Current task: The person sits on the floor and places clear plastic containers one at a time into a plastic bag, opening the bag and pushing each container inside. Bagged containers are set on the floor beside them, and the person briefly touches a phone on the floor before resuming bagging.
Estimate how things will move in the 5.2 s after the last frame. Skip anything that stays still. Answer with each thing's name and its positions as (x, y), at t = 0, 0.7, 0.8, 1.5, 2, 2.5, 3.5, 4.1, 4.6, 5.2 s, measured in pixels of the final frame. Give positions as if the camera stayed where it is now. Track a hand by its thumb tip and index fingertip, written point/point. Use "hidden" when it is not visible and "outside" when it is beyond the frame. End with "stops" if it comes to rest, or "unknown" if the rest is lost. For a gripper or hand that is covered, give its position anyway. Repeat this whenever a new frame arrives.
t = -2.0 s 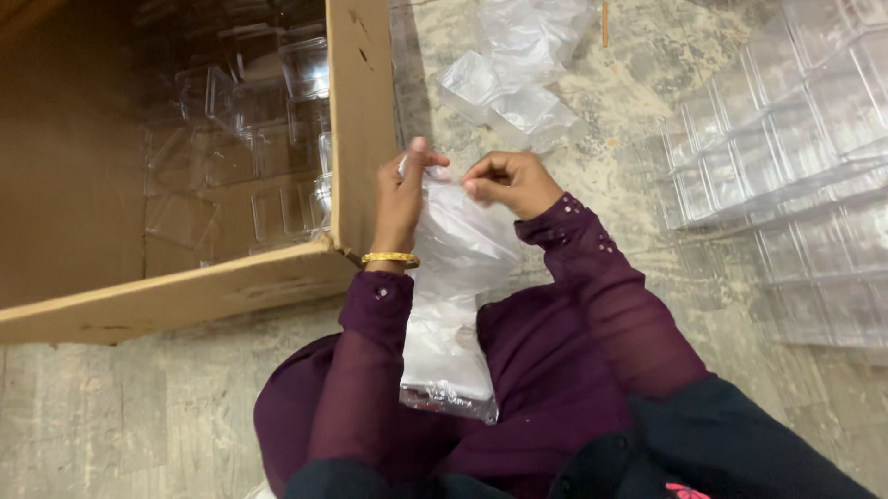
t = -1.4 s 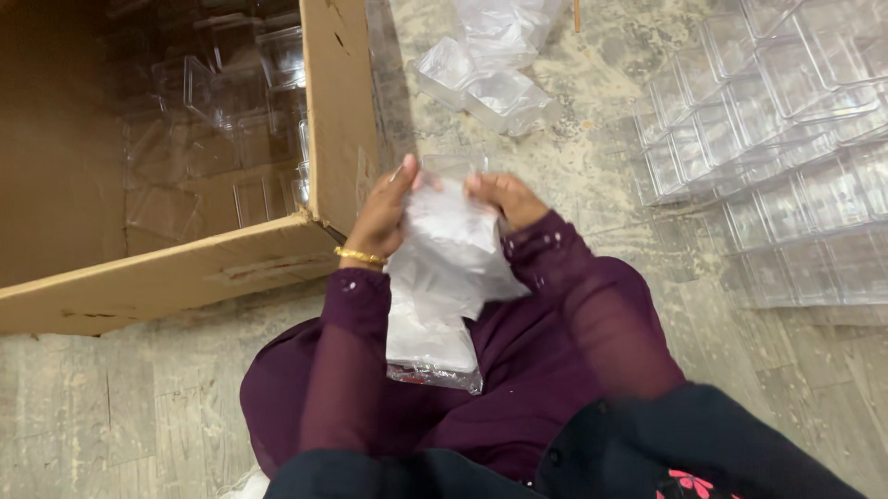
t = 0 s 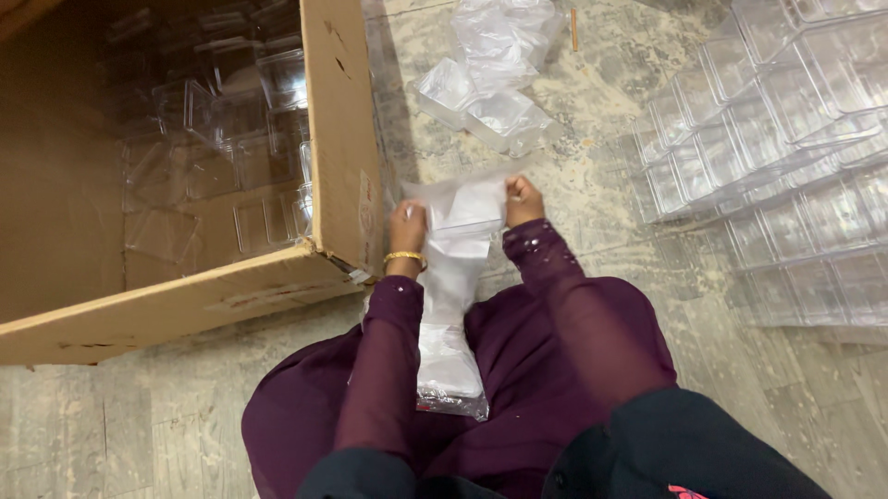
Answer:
bunch of thin plastic bags: (441, 277) (418, 255) (435, 265) (430, 247) (443, 266) (436, 291) (444, 280) (393, 312) (394, 310) (444, 265)
thin plastic bag: (465, 208) (488, 248) (515, 189) (505, 97) stops
thin plastic bag: hidden hidden hidden (448, 232) (456, 249) (459, 266) (463, 230) (467, 239) (471, 226) (507, 263)
left hand: (426, 192)/(431, 193) (434, 178)/(423, 179) (419, 187)/(420, 189) (402, 177)/(420, 186) (433, 202)/(434, 203) (425, 199)/(436, 217) (420, 192)/(407, 198) (428, 189)/(433, 189) (434, 214)/(423, 218) (467, 181)/(446, 173)
right hand: (498, 178)/(491, 167) (500, 188)/(483, 191) (535, 153)/(529, 162) (436, 205)/(434, 199) (460, 202)/(445, 201) (465, 195)/(457, 199) (477, 176)/(461, 166) (487, 184)/(482, 174) (479, 206)/(482, 206) (510, 213)/(497, 226)

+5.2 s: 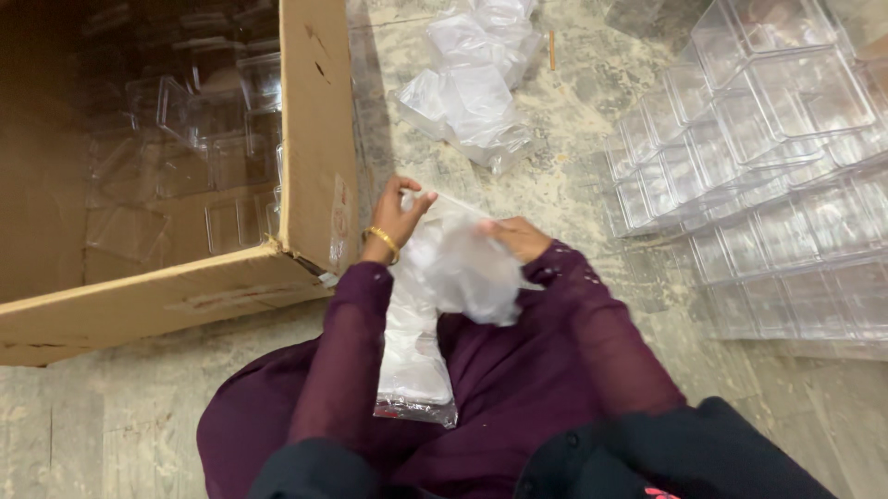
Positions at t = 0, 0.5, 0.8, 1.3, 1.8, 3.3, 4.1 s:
bunch of thin plastic bags: (413, 270) (428, 273) (431, 271) (422, 283) (412, 315) (420, 284) (420, 290)
thin plastic bag: (475, 270) (546, 115) (554, 94) stops
thin plastic bag: hidden hidden (441, 268) (440, 268) (457, 290) (465, 206) (492, 259)
left hand: (438, 188)/(418, 180) (400, 196)/(414, 219) (396, 185)/(408, 207) (406, 202)/(419, 205) (414, 231)/(415, 239) (415, 201)/(420, 205) (442, 224)/(435, 219)
right hand: (480, 221)/(467, 234) (554, 121)/(545, 122) (424, 220)/(417, 207) (428, 211)/(417, 211) (511, 191)/(494, 219) (467, 189)/(462, 187) (510, 212)/(513, 224)

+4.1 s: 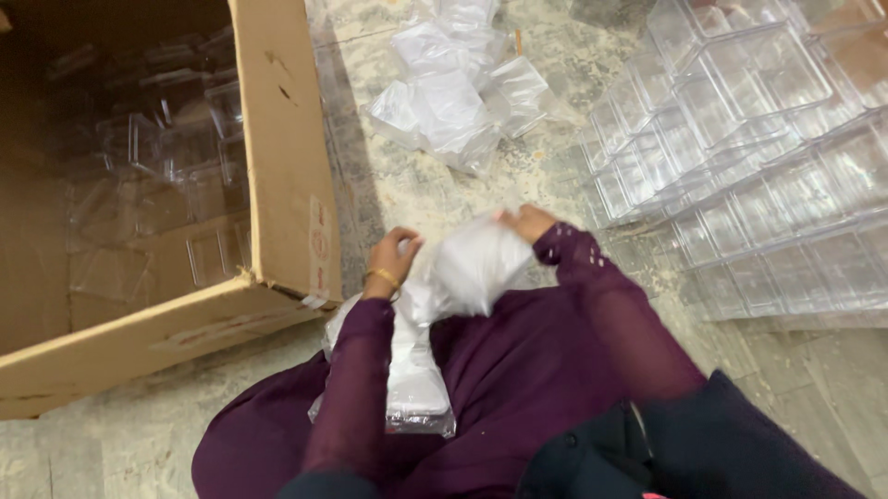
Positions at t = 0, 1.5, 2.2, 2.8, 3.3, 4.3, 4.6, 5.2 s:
bunch of thin plastic bags: (409, 302) (573, 136) (313, 263) (387, 302) (388, 297) (387, 312) (386, 316) (374, 337)
thin plastic bag: (479, 263) (513, 36) (513, 36) hidden hidden hidden hidden hidden
stack of clear plastic containers: hidden (770, 101) (415, 191) (376, 230) stops
clear plastic container: hidden (772, 87) (410, 159) (380, 152) stops
left hand: (425, 233)/(418, 230) (684, 153)/(740, 116) (426, 211)/(436, 187) (338, 226)/(341, 227) (318, 228)/(361, 233) (360, 250)/(373, 241) (350, 243)/(367, 238) (292, 221)/(307, 246)
right hand: (491, 215)/(496, 227) (607, 213)/(660, 190) (442, 274)/(450, 234) (460, 270)/(459, 263) (389, 264)/(388, 258) (391, 263)/(388, 244) (389, 250)/(385, 244) (520, 190)/(488, 200)

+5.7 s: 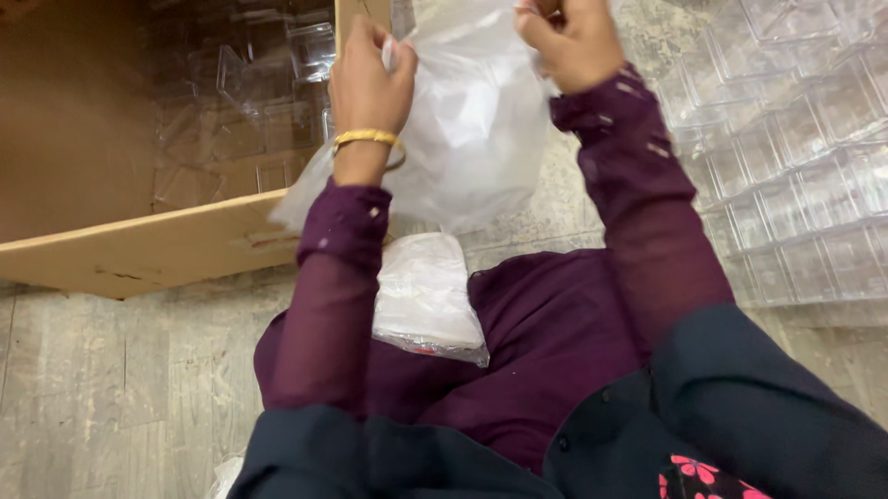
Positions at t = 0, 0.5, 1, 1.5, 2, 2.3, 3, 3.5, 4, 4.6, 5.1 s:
bunch of thin plastic bags: (326, 187) (441, 177) (439, 180) (443, 198) (465, 215) (445, 193) (471, 252) (465, 250) (464, 199) (465, 204) (455, 209)
thin plastic bag: (469, 118) (470, 124) (467, 124) (475, 122) (497, 142) (529, 276) (525, 225) (515, 276) (590, 161) (581, 108) (581, 108)
clear plastic container: hidden hidden hidden (475, 91) (500, 141) (530, 290) (526, 233) (512, 303) (587, 161) (580, 107) (580, 107)
left hand: (403, 40)/(383, 45) (397, 46)/(413, 44) (406, 48)/(423, 53) (414, 103)/(407, 108) (418, 96)/(424, 111) (422, 91)/(416, 104) (475, 164)/(472, 167) (500, 142)/(492, 136) (433, 137)/(449, 132) (439, 110)/(466, 112) (443, 131)/(449, 120)
right hand: (525, 24)/(528, 23) (535, 31)/(511, 20) (524, 37)/(519, 51) (527, 60)/(504, 60) (548, 49)/(539, 52) (510, 165)/(490, 196) (628, 113)/(600, 136) (518, 237)/(506, 214) (629, 145)/(633, 158) (478, 143)/(469, 92) (480, 143)/(478, 144)

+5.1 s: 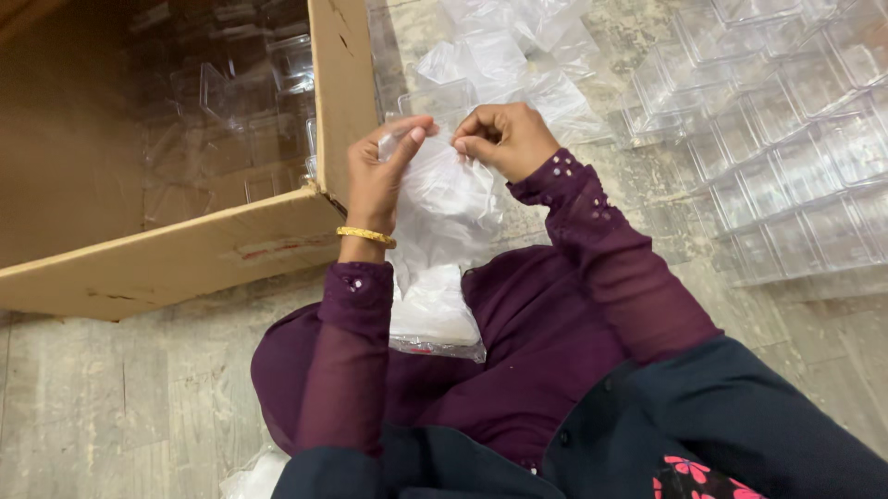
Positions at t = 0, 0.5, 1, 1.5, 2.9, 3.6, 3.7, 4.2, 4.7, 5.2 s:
bunch of thin plastic bags: (441, 208) (445, 219) (436, 214) (416, 196) (434, 218) (441, 201) (440, 218) (472, 225) (459, 212) (445, 207)
thin plastic bag: (458, 194) (462, 193) (474, 189) (476, 154) (454, 123) (551, 186) (578, 179) (507, 47) stops
left hand: (422, 132)/(429, 121) (416, 130)/(432, 134) (391, 122)/(390, 143) (394, 110)/(380, 115) (403, 143)/(401, 146) (419, 135)/(428, 135) (406, 135)/(424, 138) (422, 128)/(444, 133) (424, 140)/(434, 124) (423, 146)/(414, 153)
right hand: (461, 141)/(459, 143) (462, 129)/(460, 130) (550, 70)/(540, 111) (490, 74)/(484, 75) (468, 126)/(468, 118) (580, 124)/(566, 143) (611, 132)/(607, 146) (557, 74)/(545, 76) (456, 173)/(457, 174) (465, 147)/(461, 144)

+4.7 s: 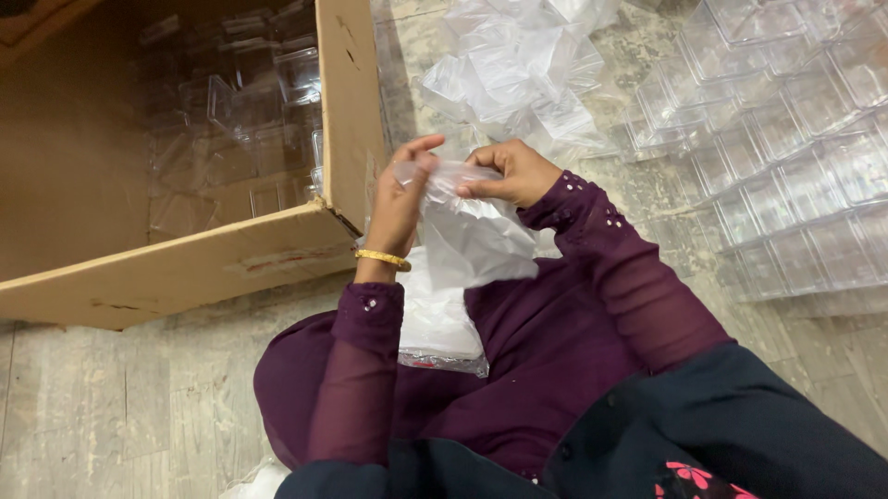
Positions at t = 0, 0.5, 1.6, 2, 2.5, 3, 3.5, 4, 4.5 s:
bunch of thin plastic bags: (465, 229) (451, 223) (435, 210) (439, 224) (424, 239) (441, 228) (446, 234) (436, 227) (418, 222)
thin plastic bag: (479, 229) (467, 216) (455, 167) (452, 178) (475, 196) (468, 190) (471, 191) (468, 177) (526, 174)
left hand: (431, 157)/(440, 142) (429, 163)/(421, 169) (405, 138)/(394, 147) (407, 146)/(404, 151) (413, 144)/(416, 145) (409, 141)/(411, 148) (407, 131)/(418, 136) (419, 131)/(414, 135) (414, 180)/(402, 180)
right hand: (462, 190)/(463, 190) (471, 164)/(467, 161) (483, 116)/(480, 115) (487, 126)/(478, 122) (486, 116)/(473, 120) (488, 118)/(477, 113) (481, 113)/(474, 115) (483, 123)/(473, 125) (561, 117)/(542, 132)

